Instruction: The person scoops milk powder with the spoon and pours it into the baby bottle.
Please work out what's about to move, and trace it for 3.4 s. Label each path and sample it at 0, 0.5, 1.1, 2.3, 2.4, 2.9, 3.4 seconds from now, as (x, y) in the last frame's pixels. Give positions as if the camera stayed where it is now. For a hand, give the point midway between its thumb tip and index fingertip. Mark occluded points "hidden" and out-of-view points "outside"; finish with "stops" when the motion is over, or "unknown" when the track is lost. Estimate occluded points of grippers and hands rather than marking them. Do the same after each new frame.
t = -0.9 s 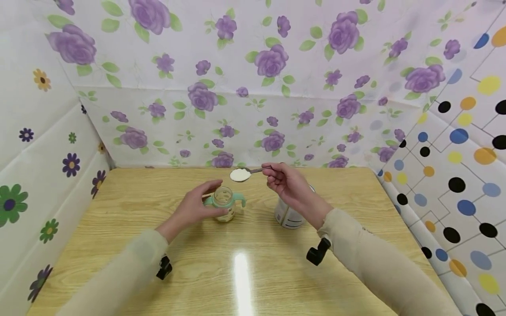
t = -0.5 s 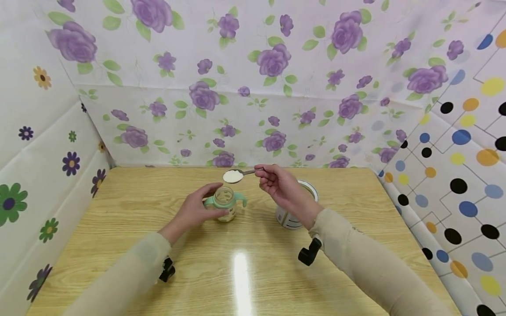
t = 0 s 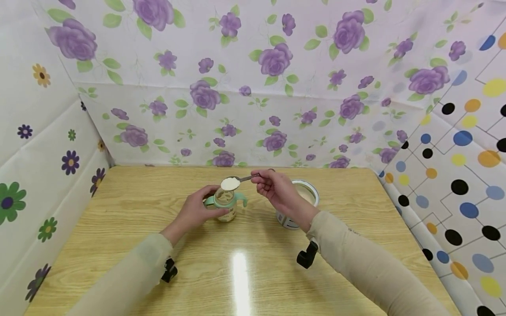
brown long-handled spoon: (247, 178) (244, 181) (240, 182) (238, 193) (238, 193) (250, 180) (309, 174)
right hand: (253, 172) (247, 173) (239, 175) (235, 190) (236, 189) (253, 172) (307, 167)

